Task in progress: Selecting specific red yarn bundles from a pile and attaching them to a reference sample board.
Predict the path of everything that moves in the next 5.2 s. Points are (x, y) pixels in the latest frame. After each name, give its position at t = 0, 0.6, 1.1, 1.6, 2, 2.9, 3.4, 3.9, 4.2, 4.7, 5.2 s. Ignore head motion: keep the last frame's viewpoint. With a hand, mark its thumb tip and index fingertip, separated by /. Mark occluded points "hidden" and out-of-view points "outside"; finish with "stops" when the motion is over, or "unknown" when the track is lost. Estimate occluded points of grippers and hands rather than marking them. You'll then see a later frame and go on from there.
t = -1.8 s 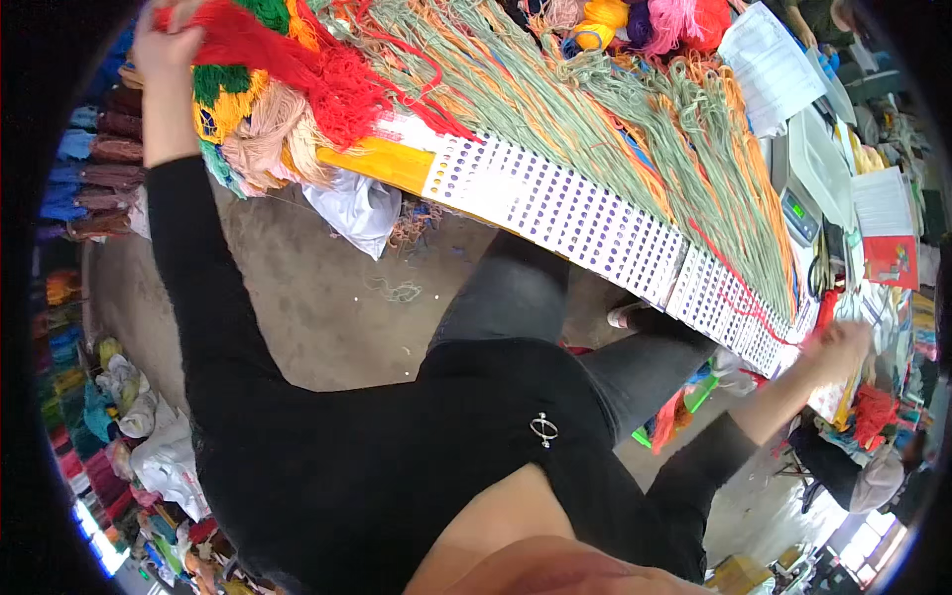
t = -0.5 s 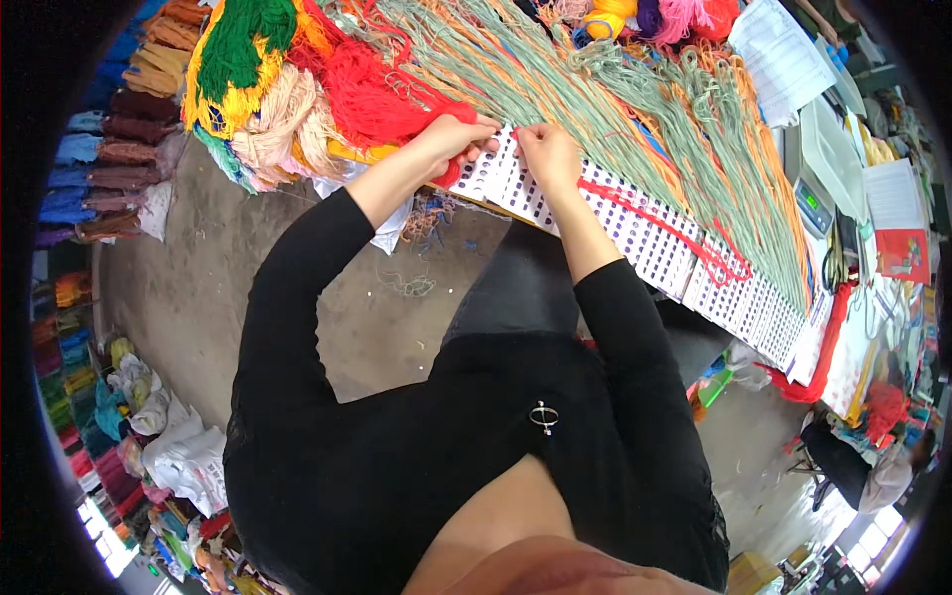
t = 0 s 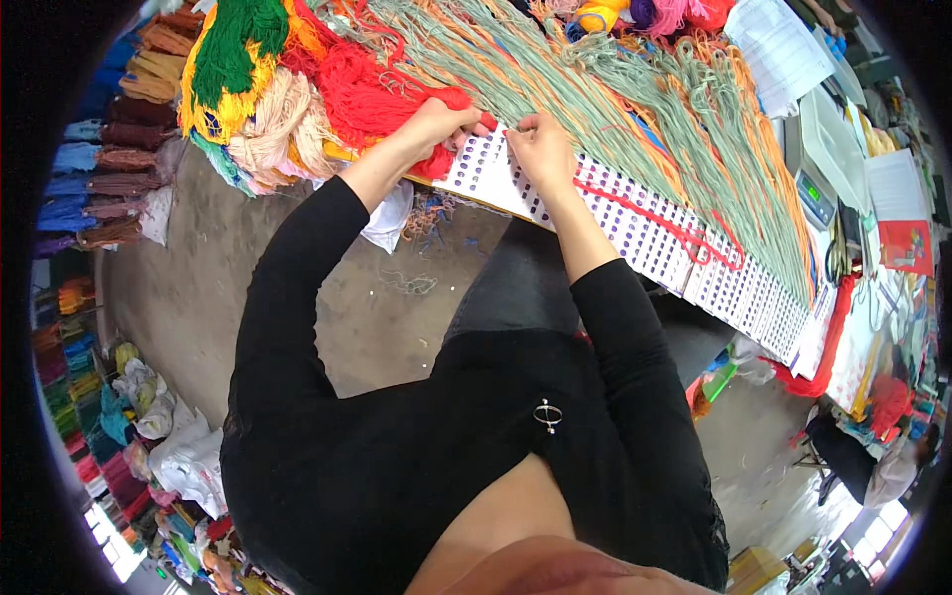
large red yarn skein: (384, 101) (389, 100) (352, 79) (400, 101) (406, 94) (403, 90) (408, 89) (415, 91) (417, 88) (373, 90) (333, 55)
thin bunch of red yarn strands: (643, 213) (606, 191) (440, 89) hidden hidden hidden hidden hidden hidden hidden hidden
thin bunch of red yarn strands: hidden hidden hidden hidden hidden hidden hidden hidden (550, 90) (688, 145) (798, 317)
left hand: (482, 108)/(481, 125) (497, 117)/(500, 120) (295, 15)/(309, 19) (489, 78)/(516, 92) (495, 69)/(533, 88) (494, 57)/(527, 75) (504, 59)/(548, 85) (526, 73)/(561, 97) (508, 61)/(541, 81) (283, 31)/(273, 49) outside/(209, 5)
right hand: (513, 132)/(527, 128) (522, 130)/(525, 124) (481, 144)/(504, 128) (506, 119)/(503, 117) (531, 110)/(518, 115) (530, 131)/(516, 140) (528, 100)/(518, 101) (532, 100)/(523, 106) (548, 98)/(535, 103) (832, 224)/(828, 204) (871, 265)/(872, 253)

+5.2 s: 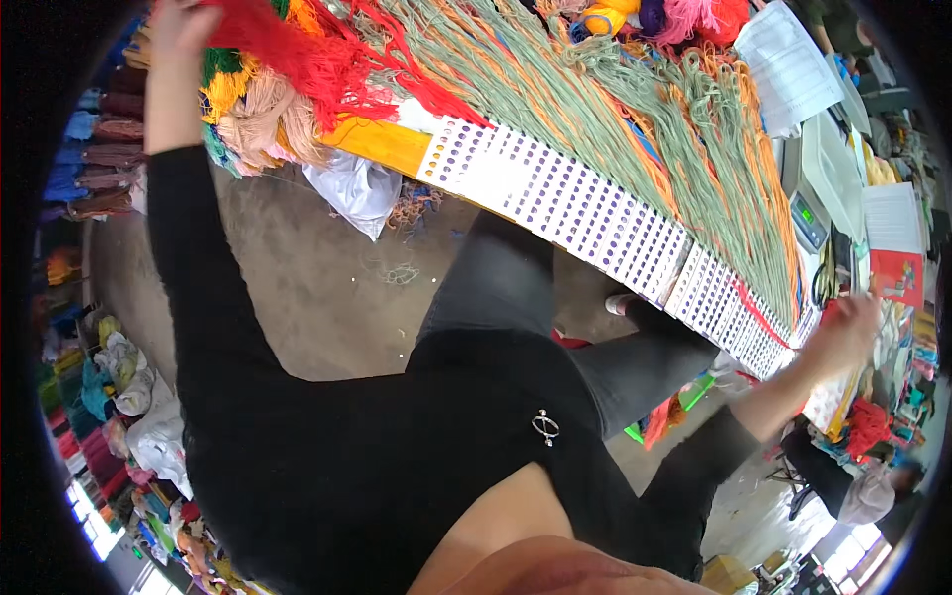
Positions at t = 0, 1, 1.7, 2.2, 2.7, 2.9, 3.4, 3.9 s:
large red yarn skein: (283, 54) (338, 103) (337, 87) (351, 90) (378, 102) (372, 100) (363, 102) (378, 105)
thin bunch of red yarn strands: (766, 321) (624, 229) (410, 88) hidden hidden hidden hidden hidden
right hand: (843, 275)/(845, 263) (478, 140)/(490, 139) (459, 154)/(486, 134) (479, 136)/(485, 129) (534, 125)/(518, 131) (544, 129)/(526, 139) (604, 117)/(578, 115) (532, 124)/(520, 132)

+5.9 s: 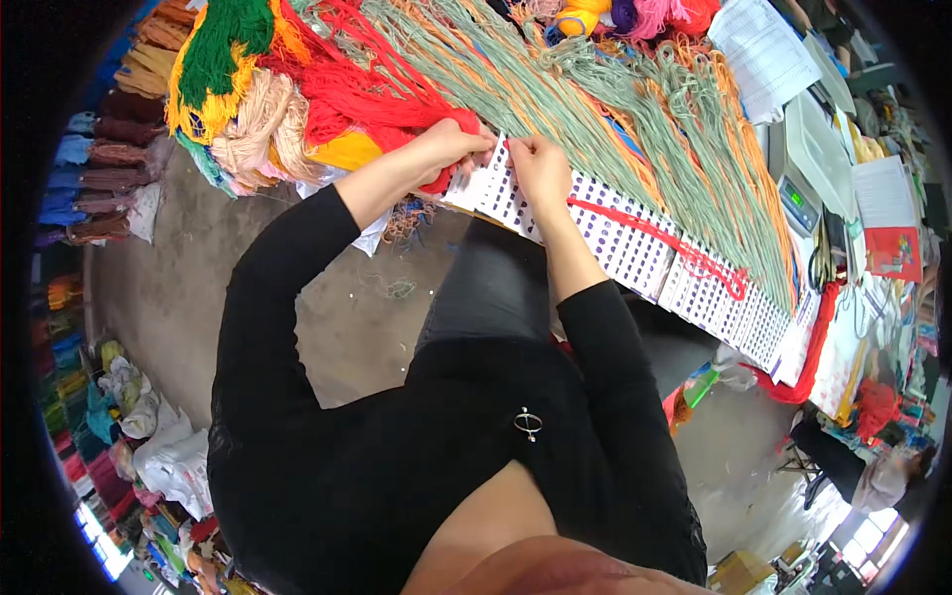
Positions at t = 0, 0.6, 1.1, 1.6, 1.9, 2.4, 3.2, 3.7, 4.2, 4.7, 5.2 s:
large red yarn skein: (379, 104) (363, 76) (370, 92) (367, 84) (347, 80) (369, 92) (355, 89) (354, 81) (341, 75) (391, 113) (403, 112)
thin bunch of red yarn strands: (652, 232) (589, 206) (447, 91) hidden hidden hidden hidden hidden hidden hidden hidden
left hand: (495, 141)/(496, 149) (440, 62)/(460, 66) (380, 29)/(390, 35) (454, 100)/(455, 91) (411, 77)/(410, 81) (470, 120)/(468, 117) (396, 62)/(416, 72) (359, 55)/(376, 61) (310, 39)/(337, 34) (497, 94)/(536, 107) (503, 84)/(546, 99)
right hand: (516, 143)/(515, 151) (514, 149)/(527, 145) (488, 157)/(515, 141) (489, 158)/(513, 144) (489, 160)/(513, 147) (478, 152)/(503, 146) (468, 181)/(480, 165) (419, 221)/(416, 192) (408, 216)/(388, 180) (506, 136)/(505, 131) (562, 139)/(546, 148)

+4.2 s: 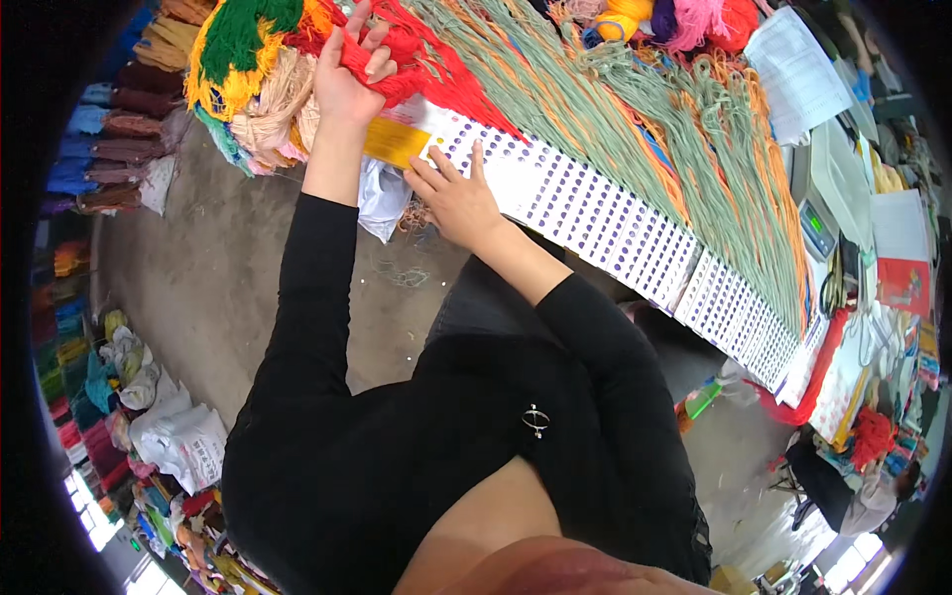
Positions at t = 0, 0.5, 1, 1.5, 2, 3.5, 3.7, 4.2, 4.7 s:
large red yarn skein: (375, 59) (426, 103) (438, 103) (439, 99) (437, 98) (340, 53) (397, 90) (420, 98) (403, 87)
thin bunch of red yarn strands: hidden hidden (575, 149) (575, 150) (573, 153) (779, 338) (724, 282) (688, 250) (657, 238)
left hand: (345, 21)/(374, 17) (535, 94)/(573, 111) (542, 85)/(584, 104) (546, 84)/(583, 100) (543, 84)/(577, 103) outside (487, 75)/(509, 90) (538, 147)/(537, 157) (516, 95)/(519, 104)
right hand: (431, 208)/(414, 170) (541, 138)/(540, 132) (597, 146)/(581, 153) (604, 157)/(589, 165) (605, 159)/(587, 170) (863, 299)/(861, 285) (625, 177)/(635, 162) (559, 149)/(559, 155) (554, 153)/(570, 152)

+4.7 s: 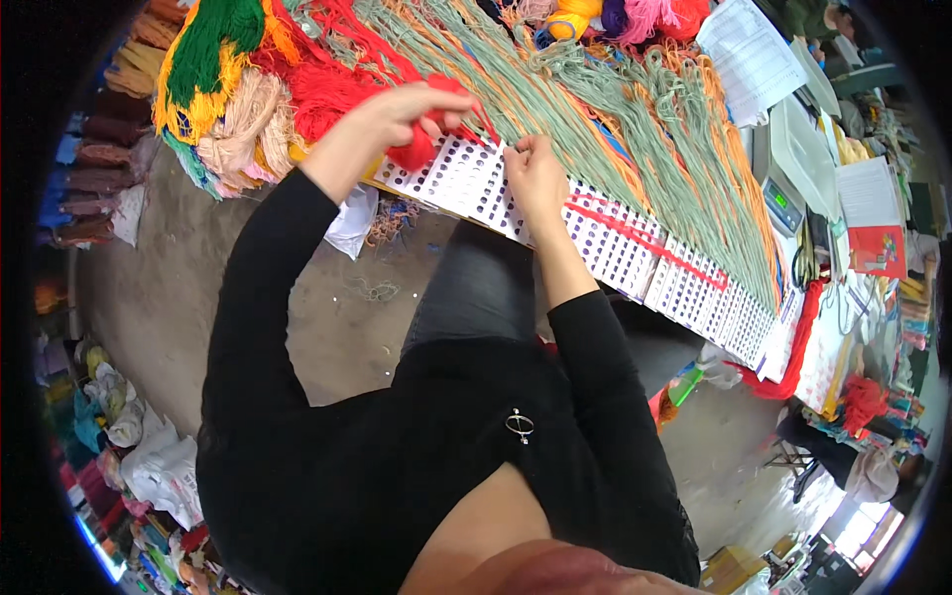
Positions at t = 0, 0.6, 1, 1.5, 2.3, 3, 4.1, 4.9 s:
large red yarn skein: (357, 101) (381, 100) (357, 83) (393, 105) stops
thin bunch of red yarn strands: (617, 226) (485, 134) hidden hidden hidden hidden hidden hidden
left hand: (467, 99)/(470, 108) (397, 64)/(403, 69) (393, 17)/(400, 32) (514, 87)/(551, 111) (517, 82)/(550, 104) (512, 75)/(541, 93) (508, 78)/(538, 97) (509, 77)/(540, 101)
right hand: (508, 153)/(525, 151) (485, 159)/(512, 145) (495, 160)/(516, 151) (528, 133)/(518, 136) (551, 142)/(538, 150) (557, 148)/(536, 158) (550, 149)/(534, 160) (532, 153)/(515, 167)

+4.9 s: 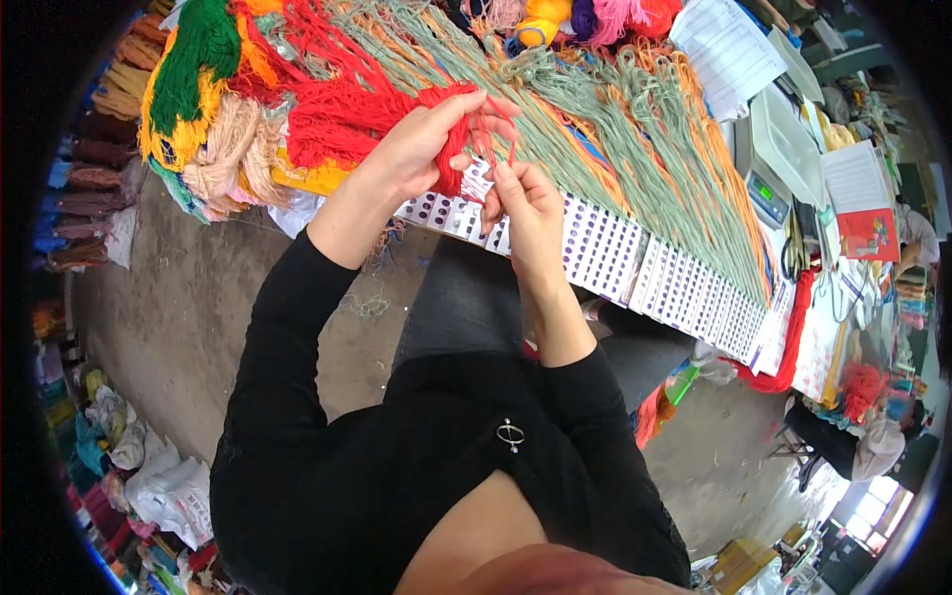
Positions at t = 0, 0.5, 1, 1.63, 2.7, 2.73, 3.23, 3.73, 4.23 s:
large red yarn skein: (369, 122) (367, 114) (280, 75) (359, 136) (367, 137) (363, 131) (344, 99) (373, 134) (383, 139)
thin bunch of red yarn strands: (500, 152) (597, 167) (734, 292) (624, 233) (602, 228) (597, 223) hidden hidden hidden
left hand: (479, 92)/(512, 113) (292, 42)/(283, 67) (201, 11)/(206, 15) (476, 158)/(483, 175) (488, 166)/(490, 172) (483, 157)/(480, 164) (353, 28)/(358, 37) (502, 116)/(537, 139) (508, 122)/(546, 147)
right hand: (506, 167)/(490, 181) (744, 221)/(735, 197) (852, 317)/(851, 311) (507, 166)/(502, 177) (503, 170)/(512, 164) (497, 172)/(509, 166) (479, 181)/(501, 169) (509, 155)/(501, 157) (514, 161)/(506, 168)

